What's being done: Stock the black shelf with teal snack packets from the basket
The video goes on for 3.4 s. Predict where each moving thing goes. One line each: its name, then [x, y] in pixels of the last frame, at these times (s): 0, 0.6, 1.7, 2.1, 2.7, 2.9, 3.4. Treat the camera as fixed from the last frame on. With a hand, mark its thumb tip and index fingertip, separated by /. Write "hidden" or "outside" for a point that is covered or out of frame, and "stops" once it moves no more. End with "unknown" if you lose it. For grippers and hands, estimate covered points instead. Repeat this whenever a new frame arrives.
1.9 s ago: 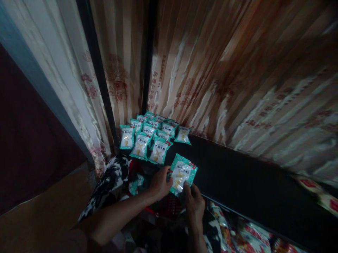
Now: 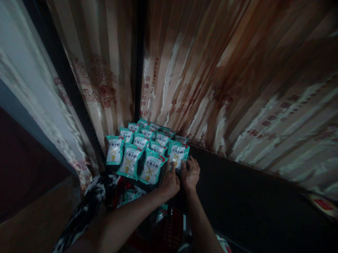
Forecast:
left hand: [176, 178]/[174, 162] [175, 174]/[174, 160] [173, 168]/[174, 158] [173, 166]/[174, 157] [173, 164]/[174, 155] [176, 165]/[176, 156] [179, 184]/[180, 175]
right hand: [184, 162]/[183, 161] [184, 158]/[184, 158] [182, 156]/[185, 154] [182, 158]/[185, 156] [182, 158]/[185, 156] [182, 159]/[185, 157] [183, 173]/[183, 169]

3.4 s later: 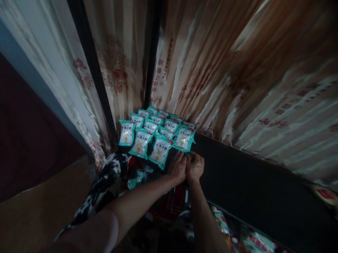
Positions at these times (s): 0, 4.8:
left hand: [186, 165]/[187, 158] [146, 188]/[145, 186]
right hand: [190, 156]/[190, 153] [152, 195]/[153, 192]

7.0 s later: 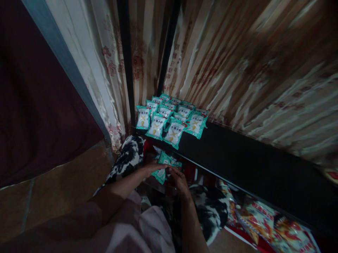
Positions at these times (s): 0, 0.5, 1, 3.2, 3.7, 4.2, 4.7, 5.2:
teal snack packet: [164, 167] [164, 169] [166, 172] [170, 165] [168, 169] [170, 172] [179, 165] [198, 157]
left hand: [167, 167]/[166, 164] [168, 169]/[166, 166] [168, 166]/[168, 166] [167, 166]/[165, 162] [170, 167]/[168, 165] [170, 177]/[169, 164] [178, 168]/[174, 158] [191, 162]/[189, 151]
right hand: [170, 169]/[166, 166] [174, 166]/[173, 165] [176, 166]/[172, 167] [169, 169]/[168, 167] [172, 167]/[168, 166] [170, 177]/[168, 170] [179, 173]/[179, 165] [195, 165]/[194, 160]

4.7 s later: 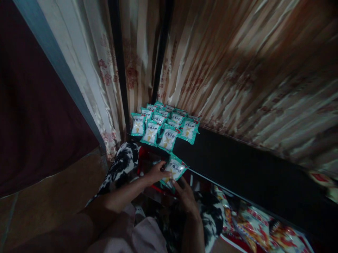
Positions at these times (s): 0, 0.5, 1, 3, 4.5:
teal snack packet: [173, 171] [190, 162] [196, 153] [188, 133] [186, 135]
left hand: [172, 175]/[169, 164] [184, 168]/[182, 156] [187, 163]/[189, 152] [190, 149]/[187, 139] [189, 166]/[189, 154]
right hand: [173, 180]/[173, 171] [188, 170]/[188, 166] [194, 159]/[195, 156] unknown

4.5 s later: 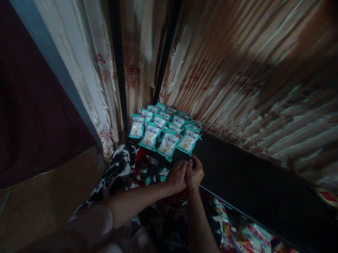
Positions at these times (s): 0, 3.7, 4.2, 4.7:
left hand: [188, 176]/[189, 162] [161, 173]/[161, 175] [156, 170]/[157, 174] [154, 168]/[155, 173]
right hand: [191, 161]/[192, 156] [162, 182]/[163, 176] [159, 186]/[162, 178] [157, 189]/[161, 179]

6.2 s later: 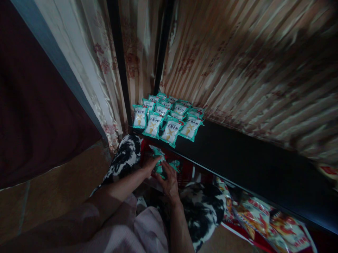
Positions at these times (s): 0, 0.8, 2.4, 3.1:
teal snack packet: [159, 165] [158, 163] [164, 163] [167, 168]
right hand: [157, 173]/[161, 163] [165, 170]/[167, 164] [166, 167]/[168, 162] [171, 173]/[170, 165]

